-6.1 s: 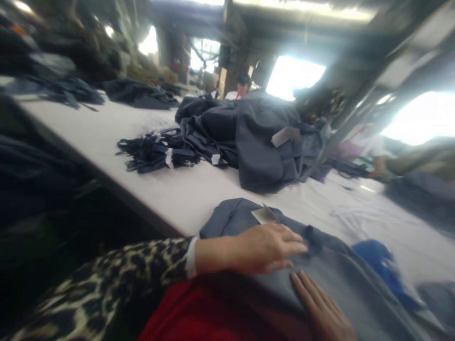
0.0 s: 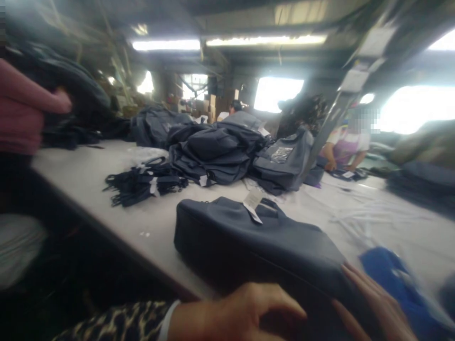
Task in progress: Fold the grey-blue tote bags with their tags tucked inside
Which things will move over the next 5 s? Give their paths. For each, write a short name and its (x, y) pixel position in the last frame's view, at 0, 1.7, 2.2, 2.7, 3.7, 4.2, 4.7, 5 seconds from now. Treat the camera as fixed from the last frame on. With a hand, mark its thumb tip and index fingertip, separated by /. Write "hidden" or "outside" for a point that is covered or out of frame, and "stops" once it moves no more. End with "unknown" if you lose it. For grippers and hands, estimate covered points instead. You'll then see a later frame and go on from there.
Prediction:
grey-blue tote bag with white tags: (267, 260) (245, 217) (256, 234) (270, 254) (272, 260) (276, 264) (272, 262) (272, 255)
left hand: outside/(307, 315) (232, 248)/(233, 242) unknown

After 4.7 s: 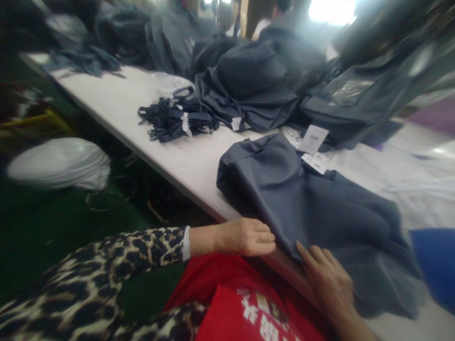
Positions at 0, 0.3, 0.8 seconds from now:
left hand: (265, 242)/(271, 241) (259, 218)/(268, 208) (262, 208)/(273, 202)

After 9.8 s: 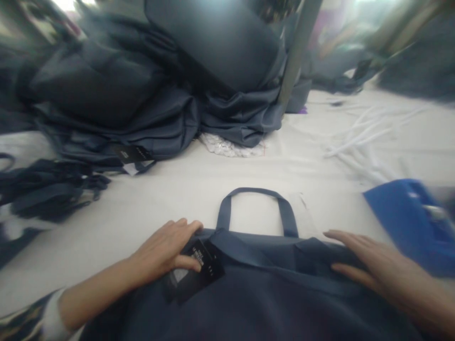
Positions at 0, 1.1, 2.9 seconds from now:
grey-blue tote bag with black tag: (249, 298) (256, 269) (238, 253)
left hand: (198, 265)/(200, 234) (206, 208)/(211, 183) (252, 228)/(252, 201)
right hand: (333, 261)/(328, 240) (299, 206)/(307, 204) (258, 190)/(256, 171)

